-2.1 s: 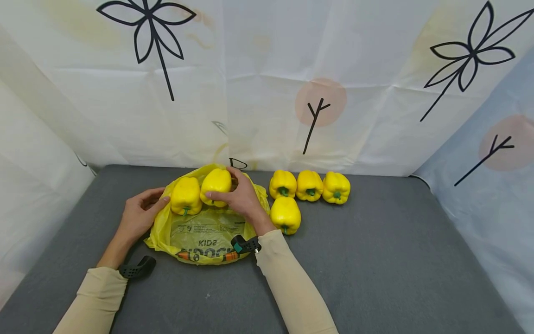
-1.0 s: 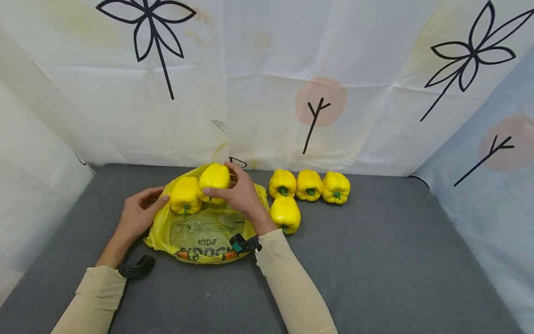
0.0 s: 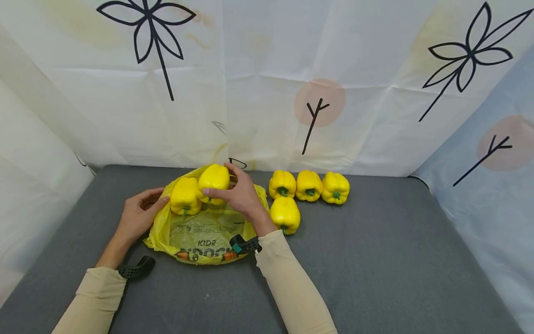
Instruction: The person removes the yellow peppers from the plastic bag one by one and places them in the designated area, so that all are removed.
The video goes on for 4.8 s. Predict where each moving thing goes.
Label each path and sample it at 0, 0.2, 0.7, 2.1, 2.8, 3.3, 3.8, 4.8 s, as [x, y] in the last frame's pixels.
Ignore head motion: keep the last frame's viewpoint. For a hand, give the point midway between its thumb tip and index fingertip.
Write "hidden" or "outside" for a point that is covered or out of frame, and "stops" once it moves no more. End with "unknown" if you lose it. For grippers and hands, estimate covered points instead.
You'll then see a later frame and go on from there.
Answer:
yellow bell pepper: [214, 184] [214, 184] [214, 183] [212, 180] [222, 183] [243, 187] [269, 192] [303, 199]
right hand: [214, 176] [214, 176] [213, 176] [212, 172] [220, 178] [240, 182] [266, 188] [301, 195]

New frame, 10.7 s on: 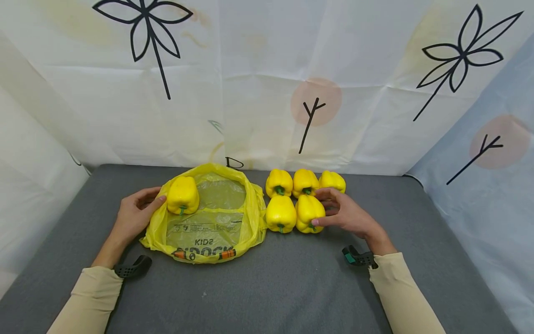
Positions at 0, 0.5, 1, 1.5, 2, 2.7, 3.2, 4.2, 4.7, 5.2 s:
right hand: [313, 207] [316, 204] [318, 202] [315, 200] [303, 199] [284, 193] [272, 192] [242, 190] [229, 184] [219, 179]

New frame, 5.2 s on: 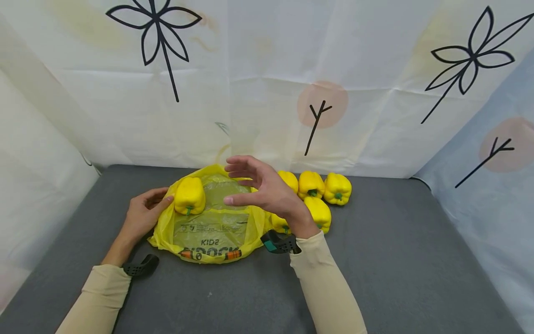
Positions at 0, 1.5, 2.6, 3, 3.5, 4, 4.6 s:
right hand: [225, 180] [205, 175] [197, 182] [196, 185] [194, 188] [192, 192] [190, 191]

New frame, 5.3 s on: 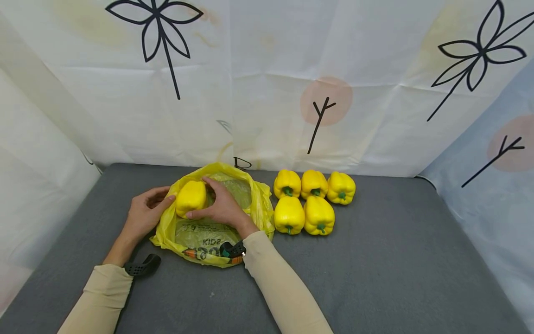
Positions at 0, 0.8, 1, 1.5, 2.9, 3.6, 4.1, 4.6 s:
right hand: [193, 194] [193, 194] [193, 193] [197, 191] [196, 185] [196, 185] [194, 185] [192, 183]

